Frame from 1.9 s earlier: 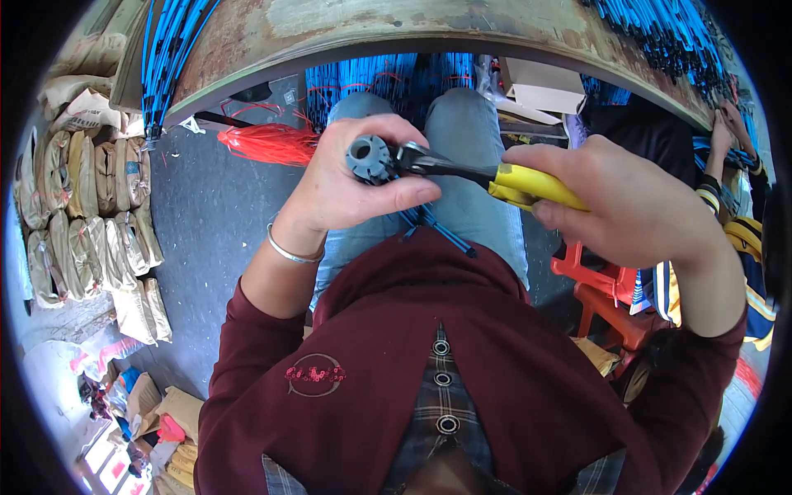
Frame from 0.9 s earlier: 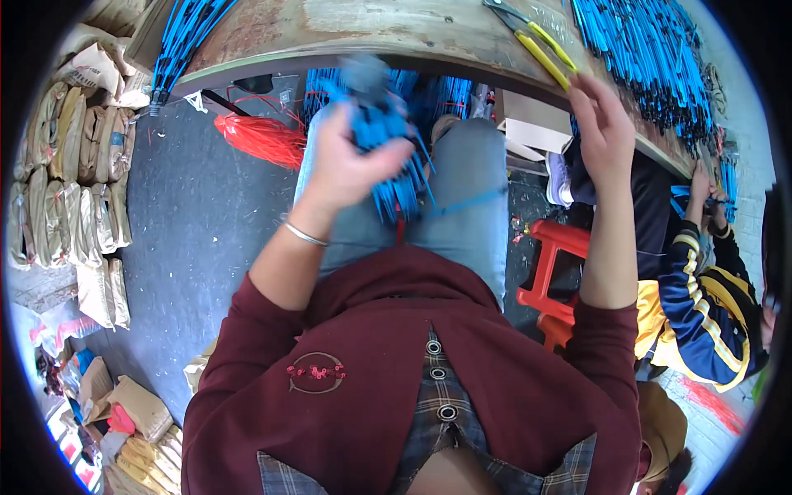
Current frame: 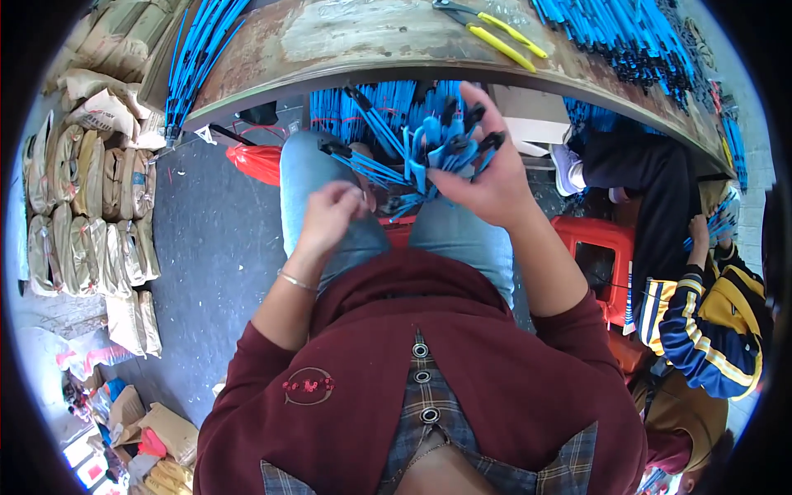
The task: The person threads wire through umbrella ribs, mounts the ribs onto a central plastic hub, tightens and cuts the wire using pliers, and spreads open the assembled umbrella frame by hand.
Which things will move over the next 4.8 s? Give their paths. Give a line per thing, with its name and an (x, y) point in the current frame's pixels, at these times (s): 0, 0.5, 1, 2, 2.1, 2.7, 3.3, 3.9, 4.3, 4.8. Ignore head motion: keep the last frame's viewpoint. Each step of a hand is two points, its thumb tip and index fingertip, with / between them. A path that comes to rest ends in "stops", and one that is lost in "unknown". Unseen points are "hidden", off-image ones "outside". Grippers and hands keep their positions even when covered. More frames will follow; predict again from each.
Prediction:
blue umbrella rib assembly: (418, 155) (368, 156) (381, 171) (396, 175) (396, 173) (388, 164) (384, 180) (417, 163) (409, 167) (405, 159)
left hand: (363, 184)/(369, 179) (375, 198)/(366, 154) (379, 188)/(371, 174) (390, 176)/(396, 175) (389, 176)/(396, 175) (384, 167)/(381, 167) (387, 172)/(379, 175) (365, 145)/(370, 102) outside outside
right hand: (433, 181)/(460, 91) (377, 185)/(389, 92) (414, 221)/(411, 116) (405, 194)/(398, 167) (406, 193)/(398, 163) (389, 166)/(409, 137) (388, 187)/(400, 183) (416, 174)/(425, 159) (410, 183)/(416, 168) (409, 170)/(395, 156)

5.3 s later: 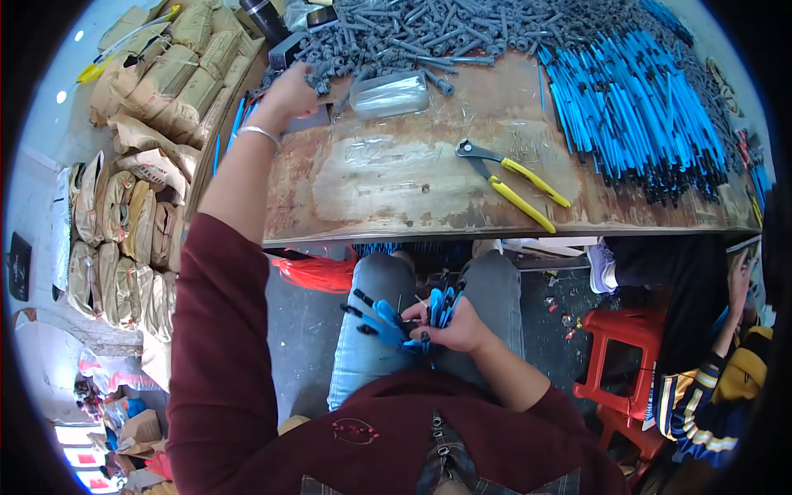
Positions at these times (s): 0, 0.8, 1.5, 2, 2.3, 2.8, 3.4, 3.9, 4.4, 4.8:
blue umbrella rib assembly: (411, 322) (414, 324) (406, 330) (383, 370) (385, 368) (388, 361) (388, 352) (399, 336) (412, 361) (417, 360)
grey notched plastic hub: hidden (351, 71) (342, 245) (373, 347) (380, 349) (380, 352) (378, 345) (390, 329) (405, 348) (415, 342)
left hand: (312, 92)/(310, 73) (361, 81)/(349, 76) (341, 249)/(346, 218) (366, 356)/(376, 335) (369, 359)/(378, 336) (371, 352)/(383, 330) (357, 361)/(380, 334) (393, 346)/(392, 319) (404, 364)/(407, 344) (413, 361)/(415, 335)
right hand: (415, 340)/(413, 323) (421, 335)/(411, 317) (415, 343)/(424, 329) (392, 380)/(398, 362) (397, 372)/(404, 357) (398, 368)/(407, 349) (397, 356)/(405, 334) (404, 347)/(415, 325) (432, 368)/(428, 352) (427, 362)/(432, 341)

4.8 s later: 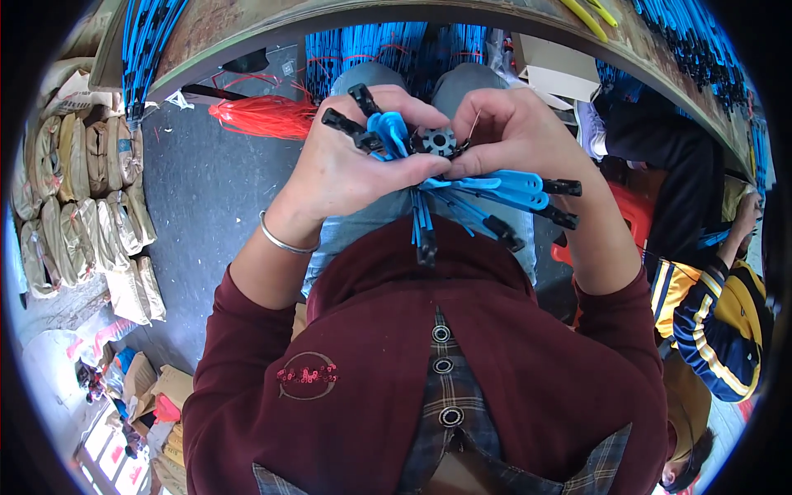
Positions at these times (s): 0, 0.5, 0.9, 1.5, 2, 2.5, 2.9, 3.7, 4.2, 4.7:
blue umbrella rib assembly: (439, 173) (443, 165) (444, 174) (433, 146) (406, 148) (410, 140) (407, 134) (399, 133) (414, 133) (421, 140)
grey notched plastic hub: (438, 142) (442, 142) (445, 157) (435, 125) (408, 135) (408, 128) (404, 124) (398, 125) (411, 122) (413, 129)
left hand: (436, 174)/(438, 131) (439, 169)/(447, 115) (427, 173)/(446, 117) (404, 147)/(389, 82) (422, 158)/(387, 134) (430, 151)/(396, 122) (429, 142)/(399, 116) (381, 161)/(328, 99) (406, 144)/(392, 86) (445, 143)/(420, 93)
right hand: (455, 177)/(458, 146) (454, 182)/(453, 142) (459, 189)/(429, 139) (434, 176)/(404, 97) (414, 167)/(402, 83) (434, 154)/(431, 107) (433, 139)/(426, 111) (429, 142)/(421, 118) (434, 144)/(429, 118) (439, 149)/(433, 128)

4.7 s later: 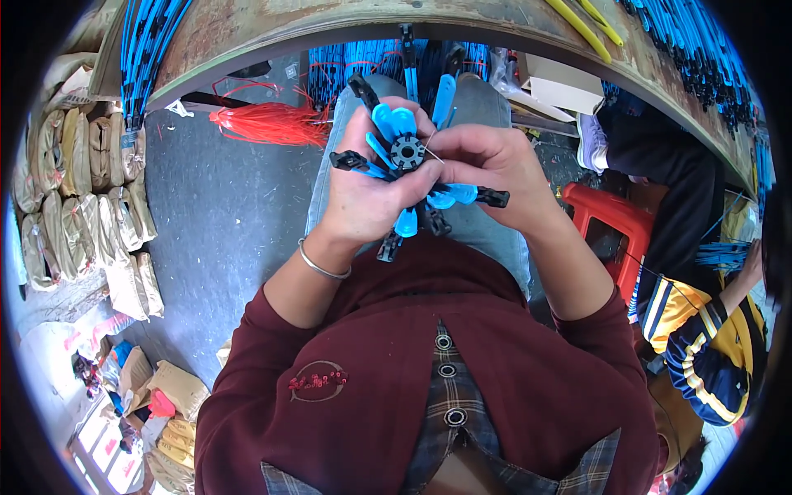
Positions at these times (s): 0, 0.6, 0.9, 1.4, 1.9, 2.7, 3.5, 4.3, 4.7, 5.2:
yellow-handled pliers: (579, 20) (579, 20) (579, 20) (579, 20) outside (542, 183) (499, 234) (498, 192) (480, 209) (482, 201)
blue umbrella rib assembly: (415, 163) (424, 164) (424, 151) (443, 157) (412, 163) (423, 168) (426, 178) (411, 169) (410, 167) (417, 168)
grey notched plastic hub: (407, 152) (408, 157) (411, 147) (430, 148) (396, 156) (415, 167) (414, 182) (401, 171) (401, 167) (407, 172)
left hand: (438, 168)/(414, 117) (436, 165)/(417, 117) (434, 156)/(420, 117) (447, 162)/(442, 126) (434, 173)/(417, 143) (451, 212)/(445, 162) (437, 229)/(446, 176) (434, 214)/(437, 168) (435, 216)/(436, 167) (441, 217)/(434, 176)
right hand: (432, 173)/(428, 151) (443, 151)/(433, 131) (449, 158)/(445, 135) (464, 148)/(460, 141) outside (554, 166)/(538, 173) (526, 267)/(483, 220) (513, 240)/(506, 168) (513, 279)/(482, 217) (496, 221)/(485, 187)

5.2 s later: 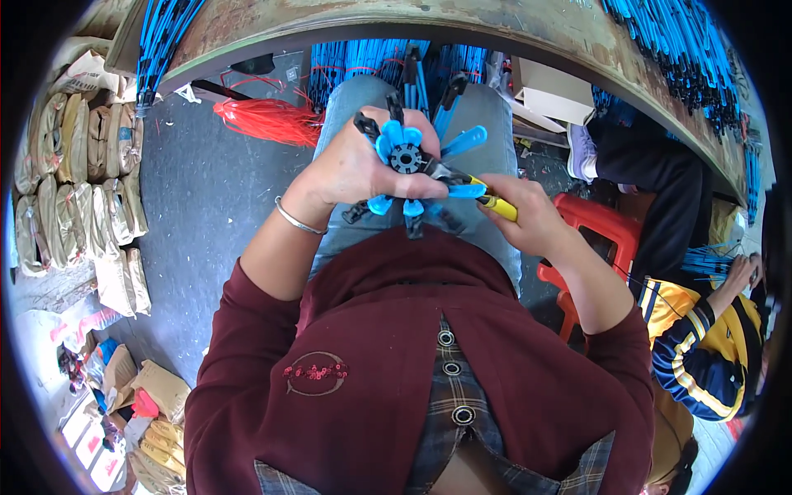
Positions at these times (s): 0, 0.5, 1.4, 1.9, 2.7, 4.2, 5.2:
yellow-handled pliers: (474, 191) (485, 173) (536, 16) outside outside stops
blue umbrella rib assembly: (413, 161) (406, 157) outside stops
left hand: (437, 200)/(431, 163) (434, 188)/(430, 149) outside unknown
right hand: (487, 214)/(477, 180) (526, 196)/(507, 158) (552, 74)/(554, 36) (534, 32)/outside outside outside outside

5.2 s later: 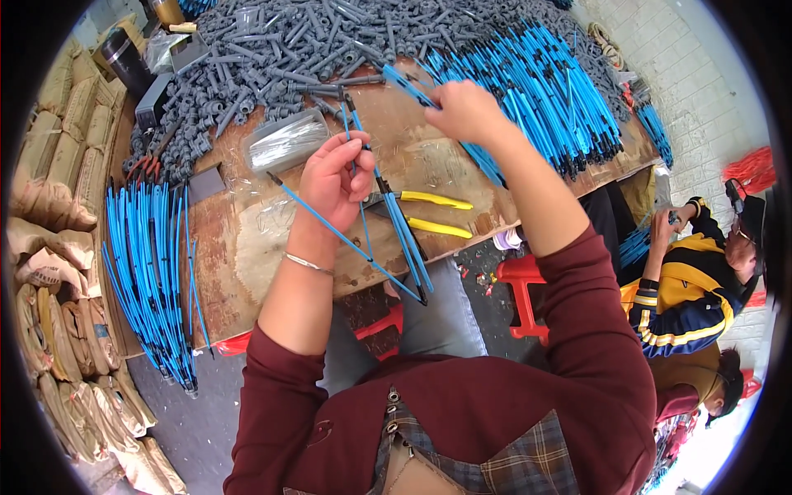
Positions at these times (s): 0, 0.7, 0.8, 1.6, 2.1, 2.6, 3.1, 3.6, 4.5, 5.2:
bunch of loose blue umbrella ribs: (386, 198) (390, 196) (384, 195) (373, 189) (399, 219) (398, 192) (401, 192) (400, 197) (405, 201) (398, 207)
blue folding umbrella rib: (448, 121) (443, 114) (441, 107) (383, 183) hidden hidden hidden hidden hidden hidden
blue folding umbrella rib: hidden hidden hidden (447, 111) (454, 119) (474, 55) (425, 199) hidden hidden hidden
left hand: (352, 145)/(362, 139) (357, 144)/(368, 139) (348, 143)/(359, 138) (342, 141)/(345, 131) (380, 211)/(395, 207) (369, 165)/(378, 149) (338, 163)/(350, 137) (358, 200)/(368, 177) (356, 159)/(370, 155) (342, 151)/(362, 148)
right hand: (434, 115)/(444, 109) (428, 108)/(431, 108) (424, 96)/(428, 95) (405, 169)/(401, 155) (454, 113)/(459, 111) (477, 38)/(468, 33) (419, 200)/(417, 182) (409, 133)/(406, 126) (439, 120)/(443, 107) (407, 202)/(406, 184)

